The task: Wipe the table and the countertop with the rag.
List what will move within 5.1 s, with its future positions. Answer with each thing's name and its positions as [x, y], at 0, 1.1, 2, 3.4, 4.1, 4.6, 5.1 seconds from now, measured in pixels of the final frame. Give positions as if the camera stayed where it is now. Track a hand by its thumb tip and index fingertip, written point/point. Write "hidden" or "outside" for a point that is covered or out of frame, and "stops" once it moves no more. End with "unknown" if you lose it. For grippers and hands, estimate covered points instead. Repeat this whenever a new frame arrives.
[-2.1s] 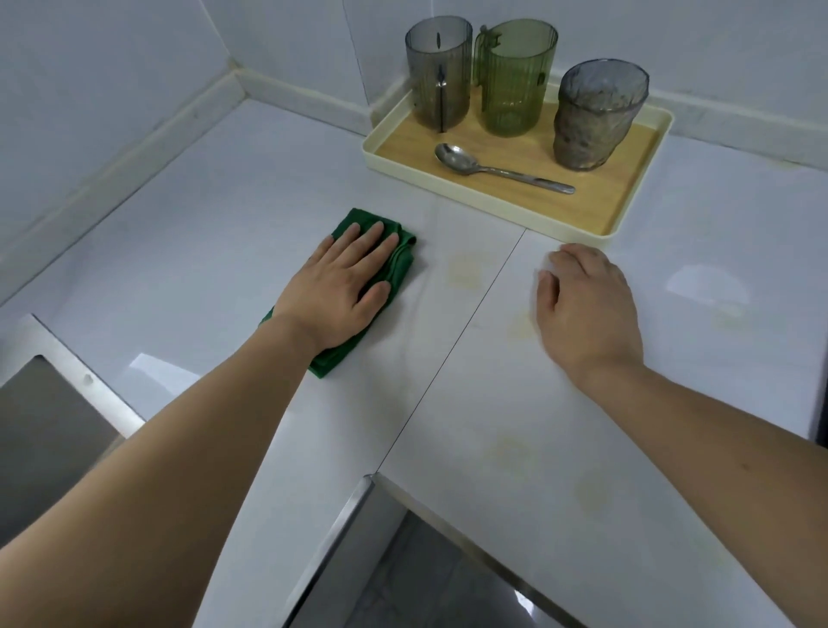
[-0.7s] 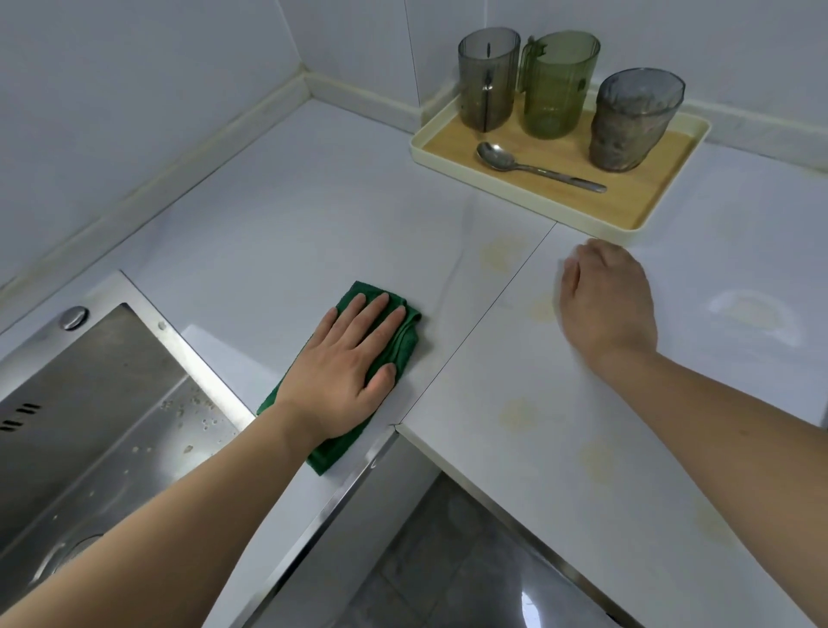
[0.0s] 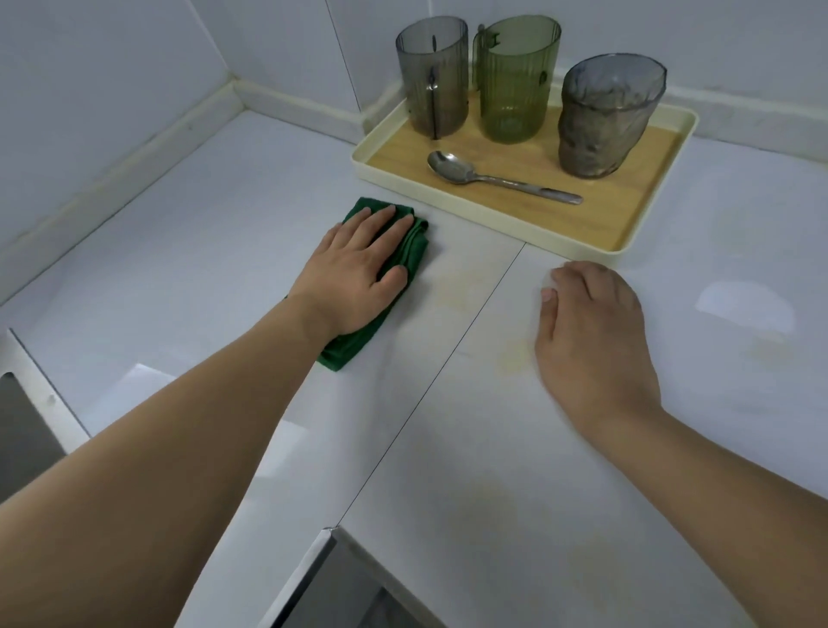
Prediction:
green rag: [362, 281] [384, 284] [294, 481] [419, 290] [449, 306] [466, 310] [480, 321]
left hand: [400, 264]/[407, 215] [426, 269]/[436, 222] [352, 465]/[368, 386] [467, 272]/[478, 220] [509, 292]/[517, 234] [520, 295]/[524, 235] [540, 309]/[546, 250]
right hand: [557, 294]/[559, 287] [559, 296]/[562, 283] [558, 295]/[561, 289] [560, 299]/[563, 285] [739, 304]/[735, 284] outside outside

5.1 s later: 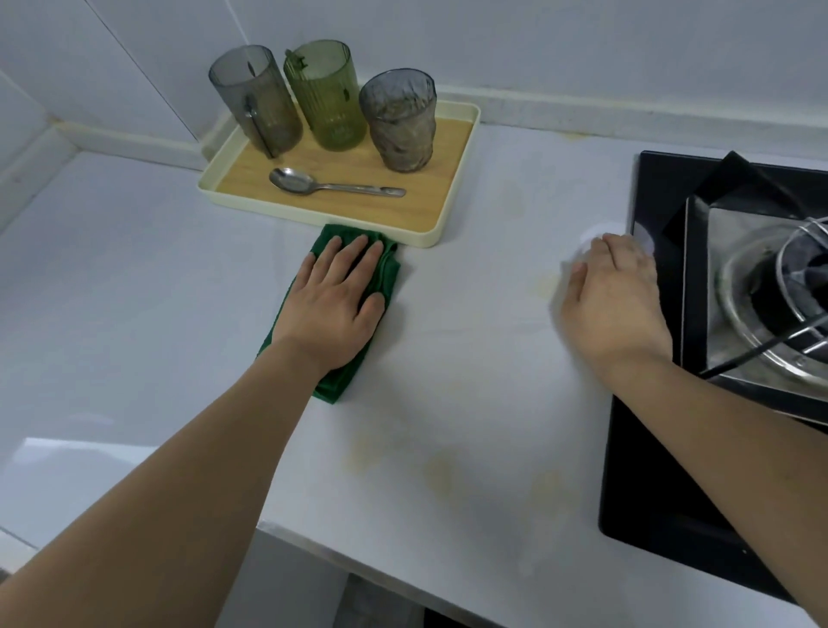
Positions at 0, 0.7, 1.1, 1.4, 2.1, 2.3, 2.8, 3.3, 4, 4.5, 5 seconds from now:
green rag: [333, 311] [294, 418] [294, 421] [295, 419] [295, 446] [296, 446] [320, 439] [348, 316] [384, 344] [343, 452] [411, 468]
left hand: [376, 290]/[375, 240] [344, 396]/[348, 334] [346, 395]/[350, 329] [347, 396]/[351, 329] [343, 423]/[344, 351] [344, 422]/[344, 350] [367, 413]/[365, 343] [384, 295]/[378, 243] [429, 324]/[427, 269] [395, 426]/[391, 357] [466, 435]/[459, 365]
right hand: [584, 267]/[601, 247] [580, 271]/[606, 247] [581, 273]/[593, 257] [582, 367]/[607, 326] [577, 368]/[611, 319] [577, 368]/[612, 318] [586, 362]/[619, 316] [593, 357]/[632, 315] stops

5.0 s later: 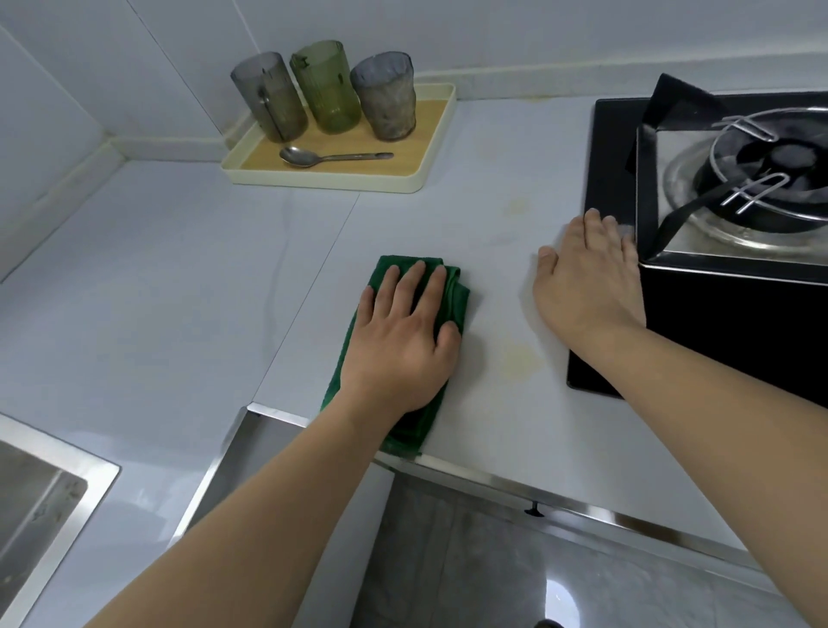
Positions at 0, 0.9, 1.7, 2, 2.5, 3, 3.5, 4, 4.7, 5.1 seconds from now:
green rag: [399, 352] [454, 213] [474, 149] [477, 140] [521, 143] [521, 145] [496, 199] [459, 284] [421, 373] [482, 393]
left hand: [445, 316]/[436, 260] [495, 177]/[484, 142] [509, 115]/[499, 88] [511, 107]/[503, 81] [557, 108]/[550, 81] [554, 111]/[550, 89] [532, 166]/[530, 134] [501, 248]/[495, 206] [465, 333]/[458, 281] [536, 350]/[518, 286]
right hand: [553, 248]/[584, 215] [577, 142]/[599, 109] [581, 132]/[616, 104] [582, 132]/[615, 103] [582, 133]/[612, 104] [583, 138]/[610, 113] [589, 145]/[613, 116] [562, 223]/[564, 171] [610, 295]/[607, 268] [626, 287]/[617, 265]

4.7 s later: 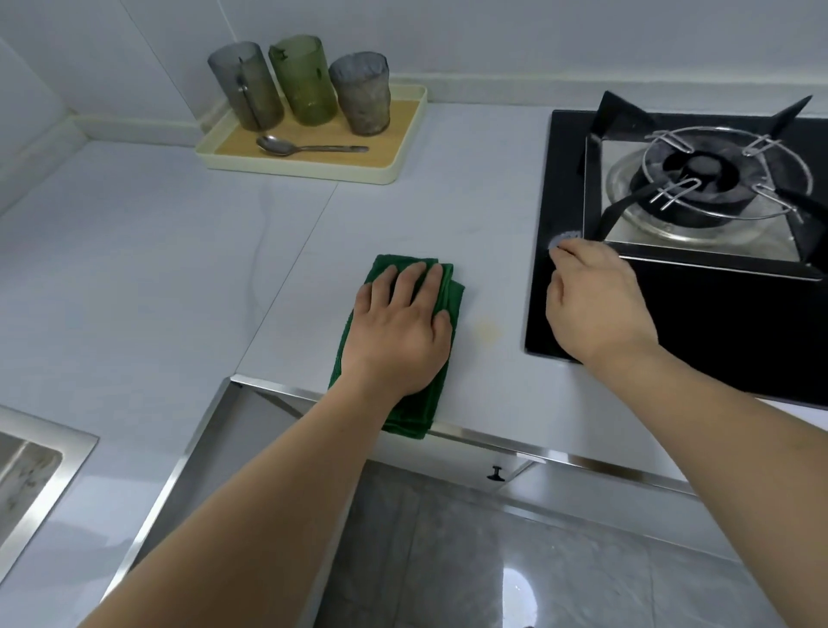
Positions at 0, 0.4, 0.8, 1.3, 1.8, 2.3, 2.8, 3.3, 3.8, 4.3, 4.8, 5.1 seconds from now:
green rag: [397, 344] [452, 360] [460, 361] [471, 315] [486, 239] [504, 159] [508, 145] [517, 153] [596, 39] [629, 297] [586, 379] [589, 385]
left hand: [437, 307]/[431, 262] [499, 321]/[484, 266] [509, 320]/[494, 269] [516, 273]/[502, 226] [527, 201]/[515, 161] [539, 128]/[533, 100] [541, 117]/[541, 94] [533, 111]/[531, 111] outside [554, 185]/[529, 206] [532, 397]/[523, 350] [536, 394]/[534, 352]
right hand: [560, 275]/[558, 254] [573, 269]/[566, 251] [591, 277]/[584, 252] [580, 157]/[570, 149] [581, 191]/[585, 148] [582, 189]/[581, 146] [581, 188]/[583, 145] [598, 141]/[602, 123] [609, 77]/[693, 2] [698, 283]/[693, 293] [642, 415]/[609, 336] [641, 430]/[611, 365]

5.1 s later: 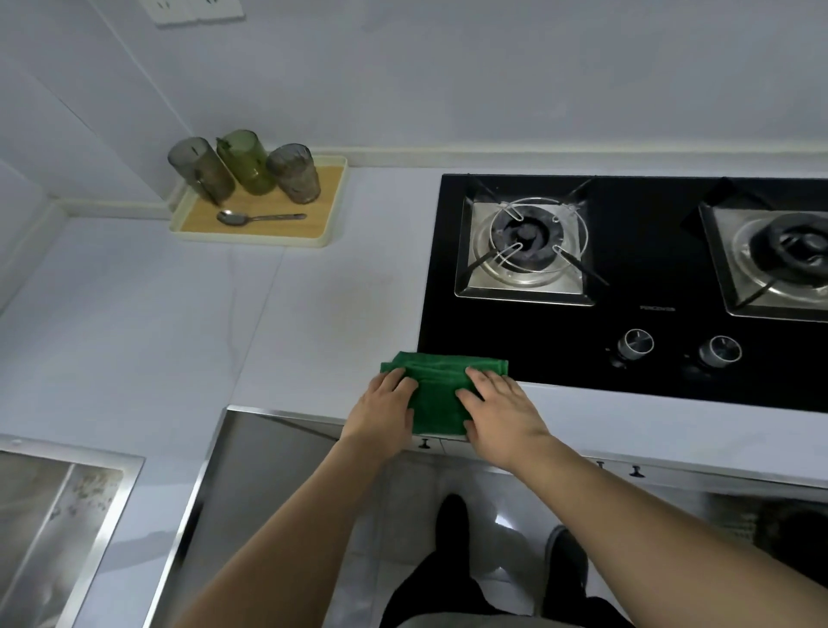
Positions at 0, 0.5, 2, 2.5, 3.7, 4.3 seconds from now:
green rag: [442, 394] [455, 404] [598, 419] [657, 430] [803, 445] outside
left hand: [412, 403]/[415, 375] [410, 431]/[425, 389] [605, 426]/[571, 385] [672, 439]/[629, 402] [823, 473]/[802, 416] outside
right hand: [465, 418]/[456, 380] [496, 442]/[469, 391] [761, 447]/[758, 405] outside/[805, 418] outside outside

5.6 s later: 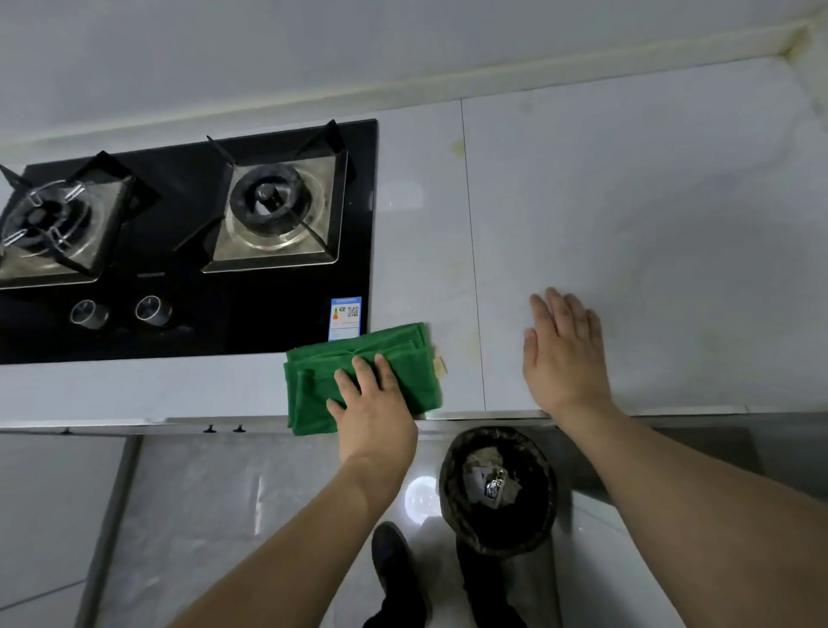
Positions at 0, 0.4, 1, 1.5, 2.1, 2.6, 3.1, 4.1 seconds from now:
green rag: [364, 379] [419, 371] [421, 362] [418, 317] [404, 293] [418, 278] [420, 244] [425, 195]
left hand: [384, 405]/[371, 351] [442, 379]/[438, 339] [451, 382]/[468, 344] [455, 311]/[449, 271] [436, 274]/[417, 240] [452, 275]/[449, 239] [455, 242]/[456, 209] [459, 198]/[463, 169]
right hand: [533, 330]/[540, 305] [542, 330]/[542, 301] [540, 329]/[542, 304] [540, 327]/[543, 308] [513, 215]/[522, 193] [517, 213]/[528, 185] [517, 211]/[528, 183] [515, 209]/[527, 192]

